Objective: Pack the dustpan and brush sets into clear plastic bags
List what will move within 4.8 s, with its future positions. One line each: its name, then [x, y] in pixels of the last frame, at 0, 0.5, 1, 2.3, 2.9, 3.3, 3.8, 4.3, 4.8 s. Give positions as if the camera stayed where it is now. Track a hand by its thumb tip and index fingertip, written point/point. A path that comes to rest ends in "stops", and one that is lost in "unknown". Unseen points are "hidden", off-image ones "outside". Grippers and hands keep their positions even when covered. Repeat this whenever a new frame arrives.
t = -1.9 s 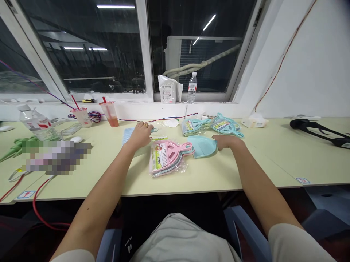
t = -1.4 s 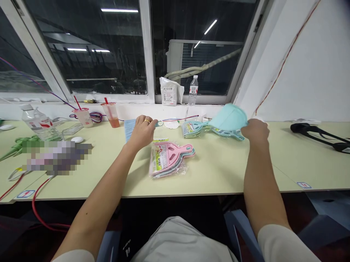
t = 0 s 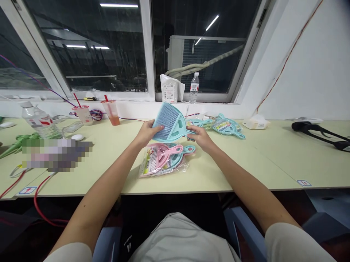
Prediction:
teal dustpan: [172, 123] [175, 126] [185, 117] [178, 132] [177, 134] [179, 130] [179, 130] [175, 129] [161, 129]
teal brush with blue bristles: [173, 124] [176, 128] [186, 119] [179, 133] [178, 135] [180, 131] [180, 131] [176, 130] [162, 129]
yellow printed label card: hidden hidden [158, 139] [169, 131] [170, 133] [174, 129] [174, 130] [170, 128] [156, 128]
left hand: [165, 126]/[164, 124] [169, 130]/[167, 126] [151, 132]/[146, 134] [172, 120]/[167, 116] [164, 117]/[159, 117] [143, 128]/[144, 129] [149, 132]/[150, 135] [149, 123]/[152, 126] [148, 127]/[151, 125]
right hand: [186, 136]/[185, 131] [186, 134]/[189, 137] [194, 127]/[196, 131] [188, 134]/[192, 137] [188, 135]/[192, 138] [191, 134]/[195, 135] [190, 134]/[193, 136] [186, 133]/[188, 134] [174, 123]/[174, 127]

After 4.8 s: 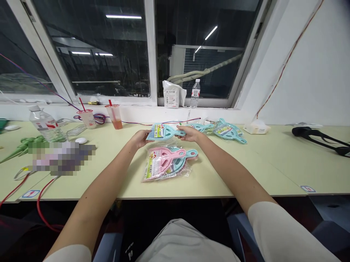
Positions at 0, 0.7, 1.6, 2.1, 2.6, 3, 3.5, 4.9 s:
teal dustpan: [164, 132] [155, 129] [157, 130] [158, 131] [158, 132] [158, 130] [159, 129] [168, 130]
teal brush with blue bristles: [165, 132] [156, 129] [158, 130] [158, 131] [159, 132] [159, 130] [159, 129] [169, 131]
yellow printed label card: [159, 131] [151, 128] [153, 129] [154, 130] [154, 130] [154, 130] [155, 128] [164, 131]
clear plastic bag: hidden [168, 136] [186, 126] [183, 127] [185, 127] [184, 126] [182, 130] [178, 133]
left hand: [151, 130]/[154, 128] [145, 130]/[147, 127] [147, 130]/[149, 128] [148, 132]/[150, 128] [148, 132]/[150, 129] [148, 132]/[151, 129] [148, 131]/[152, 128] [156, 132]/[160, 129]
right hand: [176, 127]/[177, 130] [174, 143]/[174, 136] [198, 123]/[199, 121] [194, 125]/[196, 123] [197, 123]/[199, 122] [195, 124]/[196, 122] [191, 127]/[192, 125] [185, 128]/[184, 125]

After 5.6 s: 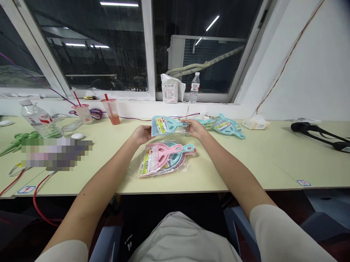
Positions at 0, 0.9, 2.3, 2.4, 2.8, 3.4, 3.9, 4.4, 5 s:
teal dustpan: [166, 126] [166, 125] [165, 126] [166, 125] [167, 127] [168, 126] [168, 127] [165, 133] [161, 124]
teal brush with blue bristles: [167, 126] [167, 125] [167, 126] [167, 125] [168, 127] [169, 126] [169, 128] [166, 133] [162, 124]
yellow printed label card: [161, 126] [162, 123] [162, 125] [163, 125] [165, 127] [164, 126] [164, 128] [162, 134] [154, 124]
left hand: [153, 127]/[157, 124] [161, 129]/[159, 122] [157, 124]/[155, 121] [157, 124]/[154, 120] [159, 125]/[157, 123] [159, 129]/[162, 128] [158, 131]/[159, 130] [151, 118]/[152, 122] [155, 123]/[156, 121]
right hand: [184, 122]/[182, 120] [184, 122]/[183, 119] [183, 124]/[182, 121] [183, 124]/[183, 120] [184, 124]/[183, 120] [188, 122]/[184, 119] [187, 124]/[186, 121] [184, 123]/[183, 120] [186, 115]/[185, 119]

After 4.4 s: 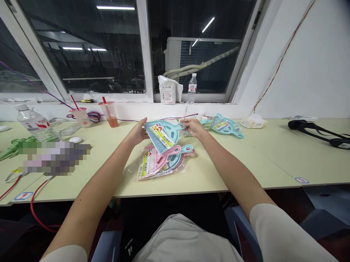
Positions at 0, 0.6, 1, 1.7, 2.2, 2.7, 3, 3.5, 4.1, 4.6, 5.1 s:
teal dustpan: [164, 135] [159, 126] [165, 132] [164, 130] [164, 132] [164, 130] [164, 129] [166, 130] [166, 133] [170, 126] [162, 123]
teal brush with blue bristles: [165, 135] [160, 126] [166, 132] [165, 131] [165, 133] [165, 130] [165, 129] [167, 131] [167, 133] [171, 127] [163, 124]
yellow printed label card: [161, 135] [152, 126] [157, 132] [159, 130] [157, 133] [159, 131] [159, 129] [161, 131] [161, 133] [165, 126] [157, 121]
clear plastic bag: [173, 131] [176, 129] [174, 129] [173, 129] [173, 128] [171, 129] [168, 130] [167, 131] [166, 133] [169, 127] [162, 124]
left hand: [149, 119]/[150, 124] [153, 125]/[154, 123] [158, 130]/[160, 127] [159, 127]/[158, 127] [157, 128]/[157, 127] unknown
right hand: [182, 124]/[181, 121] [184, 116]/[183, 120] [183, 122]/[181, 120] [179, 125]/[178, 122] [180, 124]/[179, 123] [179, 125]/[178, 124] [182, 126]/[182, 123] [183, 129]/[181, 128] [182, 129]/[179, 125] [186, 125]/[183, 123] [175, 129]/[175, 125]

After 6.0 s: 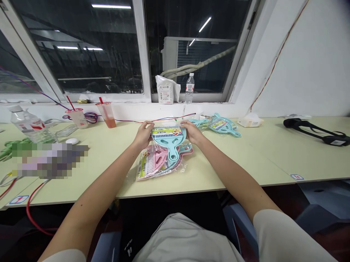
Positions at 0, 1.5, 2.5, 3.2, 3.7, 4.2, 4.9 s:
teal dustpan: [170, 139] [168, 140] [167, 137] [167, 130] [166, 126] [174, 122] [181, 122]
teal brush with blue bristles: [170, 139] [168, 140] [167, 137] [167, 130] [166, 127] [174, 123] [182, 122]
yellow printed label card: [167, 132] [168, 133] [166, 130] [164, 124] [163, 123] [169, 121] [176, 119]
clear plastic bag: [169, 138] [168, 137] [167, 136] [166, 129] [165, 126] [173, 122] [180, 122]
left hand: [156, 126]/[153, 125] [161, 129]/[154, 128] [156, 126]/[151, 123] [149, 122]/[148, 122] [151, 124]/[146, 121] [158, 126]/[153, 122] [182, 151]/[172, 150]
right hand: [180, 127]/[181, 124] [179, 128]/[181, 124] [180, 125]/[182, 127] [184, 118]/[187, 120] [174, 131]/[179, 135] [184, 129]/[185, 129] [193, 128]/[193, 129]

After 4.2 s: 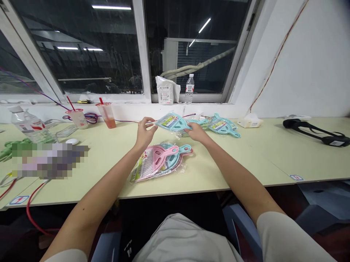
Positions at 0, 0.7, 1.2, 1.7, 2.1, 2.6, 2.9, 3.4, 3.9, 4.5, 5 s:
teal dustpan: [174, 123] [181, 122] [186, 120] [187, 118] [195, 108] [192, 107] [174, 126] [159, 138] stops
teal brush with blue bristles: [174, 124] [182, 122] [187, 120] [188, 118] [195, 108] [193, 107] [174, 126] [160, 138] stops
yellow printed label card: [170, 122] [176, 120] [182, 118] [183, 115] [189, 105] [187, 104] [169, 125] [155, 136] stops
clear plastic bag: [173, 123] [180, 122] [185, 120] [186, 118] [194, 108] [191, 107] [173, 126] [159, 138] stops
stack of bagged pink and teal dustpan sets: [161, 162] [166, 160] [170, 158] [175, 155] [193, 147] [200, 146] [197, 146] stops
left hand: [158, 126]/[153, 122] [182, 152]/[172, 150] [186, 153]/[182, 151] [192, 155]/[188, 152] [205, 151]/[205, 146] [213, 142]/[207, 136] [152, 131]/[154, 131] [154, 137]/[151, 135] [141, 140]/[142, 139] [144, 141]/[143, 139] [149, 135]/[153, 134]
right hand: [184, 130]/[185, 130] [193, 129]/[193, 130] [197, 127]/[197, 129] [198, 126]/[199, 128] [206, 116]/[206, 118] [206, 114]/[204, 115] [186, 128]/[185, 126] [172, 133]/[171, 131] [207, 119]/[202, 118] [220, 138]/[218, 138] [223, 126]/[219, 126]

